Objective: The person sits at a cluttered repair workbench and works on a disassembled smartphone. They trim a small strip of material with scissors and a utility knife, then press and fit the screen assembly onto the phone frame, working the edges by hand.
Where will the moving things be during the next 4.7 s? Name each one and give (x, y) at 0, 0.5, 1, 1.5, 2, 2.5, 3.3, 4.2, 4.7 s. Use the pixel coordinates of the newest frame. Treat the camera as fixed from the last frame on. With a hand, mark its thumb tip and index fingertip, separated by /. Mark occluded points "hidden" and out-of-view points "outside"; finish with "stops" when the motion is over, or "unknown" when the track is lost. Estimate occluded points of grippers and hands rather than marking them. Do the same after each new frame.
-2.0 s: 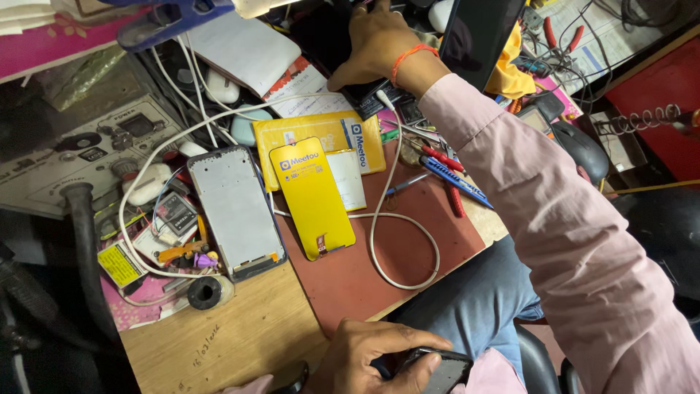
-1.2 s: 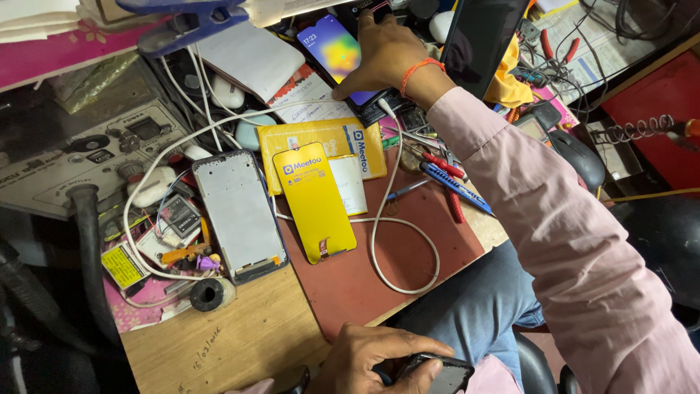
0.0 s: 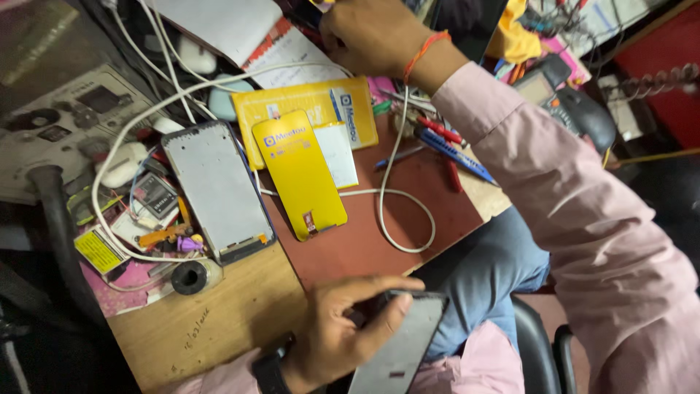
phone screen assembly with silver back and black rim: (400, 345) (387, 331) (396, 339) (387, 347) stops
red thread snips: hidden hidden (499, 277) (478, 309) (482, 312) (485, 313) (487, 312) (474, 309) (465, 304)
left hand: (406, 303)/(415, 285) (382, 292)/(390, 275) (392, 316)/(398, 296) (396, 316)/(399, 290) (396, 318)/(400, 292) (394, 317)/(400, 289) stops
right hand: (337, 48)/(336, 46) (370, 43)/(377, 50) (493, 311)/(462, 278) (409, 321)/(413, 306) (410, 322)/(415, 308) (410, 322)/(414, 306) (410, 323)/(413, 308) (403, 326)/(411, 310) (399, 327)/(412, 313)

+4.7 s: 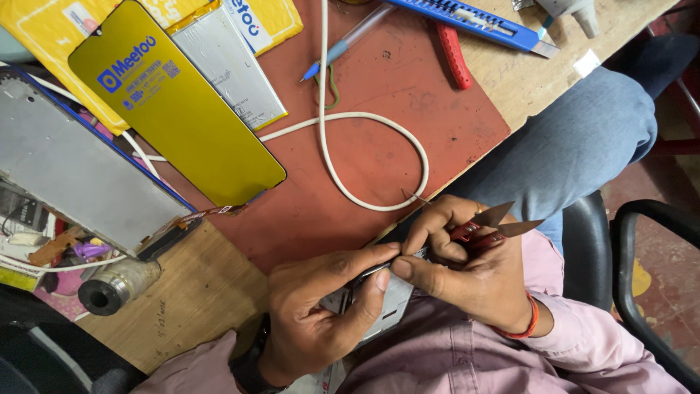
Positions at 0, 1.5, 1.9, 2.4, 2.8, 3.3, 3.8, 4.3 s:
red thread snips: (481, 233) (477, 249) (471, 259) (476, 255) (472, 249) (469, 242) (470, 257) (468, 249)
left hand: (379, 272)/(388, 243) (371, 277)/(374, 250) (372, 276)/(377, 245) (380, 276)/(379, 244) (379, 276)/(377, 241) (374, 275)/(371, 245) stops
right hand: (399, 267)/(413, 250) (400, 278)/(406, 256) (401, 275)/(403, 254) (403, 271)/(406, 251) (403, 267)/(406, 249) (394, 271)/(399, 257) (395, 274)/(400, 254) (393, 273)/(400, 260)

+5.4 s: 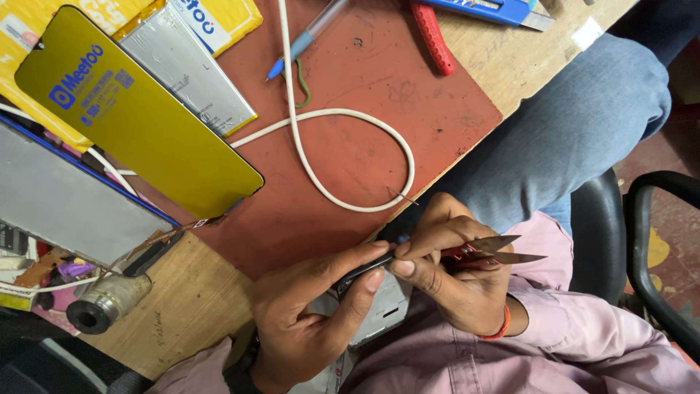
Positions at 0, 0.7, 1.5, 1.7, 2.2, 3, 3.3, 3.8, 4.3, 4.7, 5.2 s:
phone screen assembly with silver back and black rim: (380, 301) (380, 300) (383, 284) (389, 283) (390, 282) (387, 281) stops
red thread snips: (478, 254) (481, 267) (431, 310) (433, 305) (428, 306) (419, 300) (417, 298) stops
left hand: (374, 272)/(373, 242) (375, 274)/(376, 243) (378, 285)/(381, 259) (382, 289)/(385, 263) (380, 290)/(383, 266) (378, 288)/(378, 259) stops
right hand: (400, 265)/(407, 255) (399, 269)/(411, 254) (449, 312)/(424, 342) (456, 310)/(432, 344) (447, 309)/(428, 342) (441, 303)/(425, 341) (439, 301)/(422, 341) (440, 302)/(422, 342) (437, 301)/(419, 342) (436, 303)/(406, 337) (433, 310)/(389, 323)

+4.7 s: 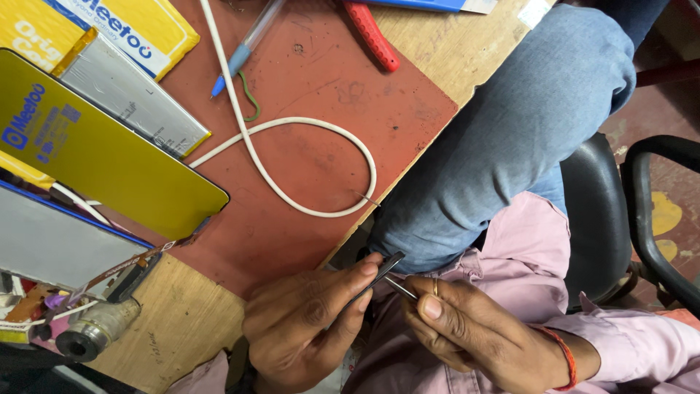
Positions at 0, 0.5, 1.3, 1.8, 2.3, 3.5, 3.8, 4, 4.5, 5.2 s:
phone screen assembly with silver back and black rim: (372, 282) (371, 282) (368, 282) (368, 280) (349, 284) stops
red thread snips: (409, 293) (409, 295) (406, 294) (404, 290) (387, 270) (375, 256) (375, 255) (373, 258) stops
left hand: (364, 286)/(361, 262) (363, 286)/(361, 262) (361, 284)/(359, 259) (359, 282)/(356, 257) (337, 274)/(330, 256) (330, 262)/(321, 234) (328, 263)/(321, 236) stops
right hand: (429, 297)/(404, 333) (428, 304)/(387, 321) (425, 298)/(417, 340) (425, 293)/(438, 336) (412, 271)/(431, 317) (399, 254)/(417, 296) (399, 255)/(416, 298) (397, 260)/(412, 303) (396, 260)/(411, 303) (397, 269)/(395, 304)

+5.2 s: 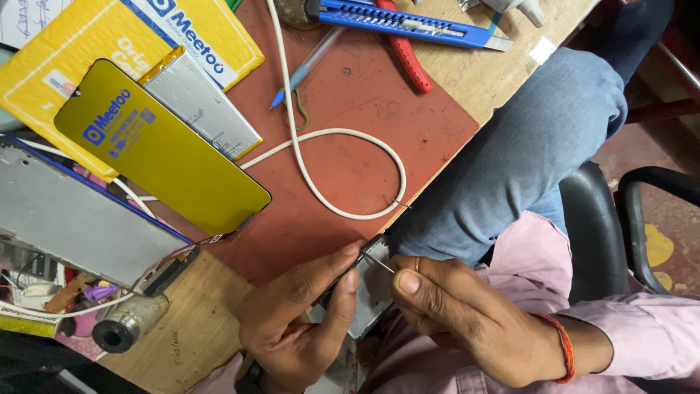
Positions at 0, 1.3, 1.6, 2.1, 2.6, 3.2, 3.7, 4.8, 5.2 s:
phone screen assembly with silver back and black rim: (366, 288) (380, 306) (379, 304) (384, 310) (383, 312) (382, 311) (381, 309) (380, 303) (379, 302)
red thread snips: (389, 270) (403, 100) stops
left hand: (349, 273)/(343, 246) (370, 275)/(367, 246) (370, 276)/(364, 246) (372, 278)/(364, 243) (372, 276)/(365, 244) (365, 274)/(361, 241) (362, 268)/(358, 240) (358, 276)/(355, 246) (355, 277)/(352, 247)
right hand: (414, 276)/(409, 314) (390, 257)/(389, 242) (390, 252)/(389, 239) (387, 245)/(387, 232) (384, 253)/(389, 239) (379, 253)/(381, 237) (384, 255)/(381, 234) (390, 255)/(424, 223) (395, 267)/(399, 234)

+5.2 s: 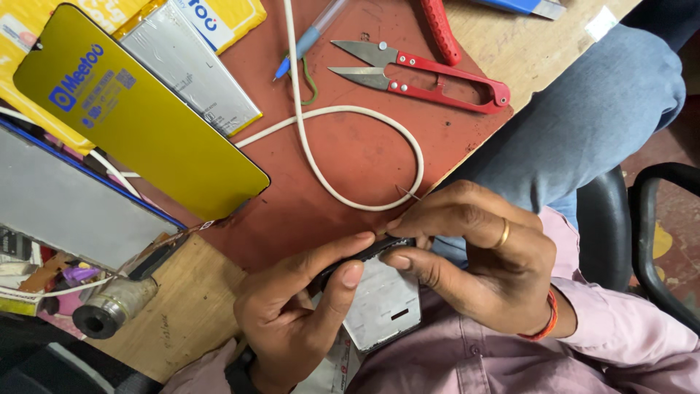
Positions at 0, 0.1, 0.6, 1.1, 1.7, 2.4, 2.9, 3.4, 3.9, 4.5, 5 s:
phone screen assembly with silver back and black rim: (378, 294) (379, 294) (378, 296) (378, 298) (380, 297) (381, 299) (376, 297) (327, 235) (280, 177) (276, 133) (276, 133)
left hand: (355, 266)/(353, 235) (356, 267)/(353, 234) (361, 269)/(357, 236) (360, 263)/(357, 233) (364, 267)/(362, 232) (364, 262)/(359, 229) (365, 249)/(367, 211) (309, 172)/(314, 142) (294, 93)/(261, 61) (340, 144)/(328, 116) (342, 173)/(347, 128)
right hand: (398, 259)/(405, 225) (397, 258)/(402, 226) (392, 257)/(396, 233) (390, 255)/(397, 230) (394, 251)/(399, 229) (398, 248)/(394, 229) (397, 222)/(397, 214) (446, 105)/(461, 106) (415, 85)/(421, 68) (400, 125)/(353, 97) outside

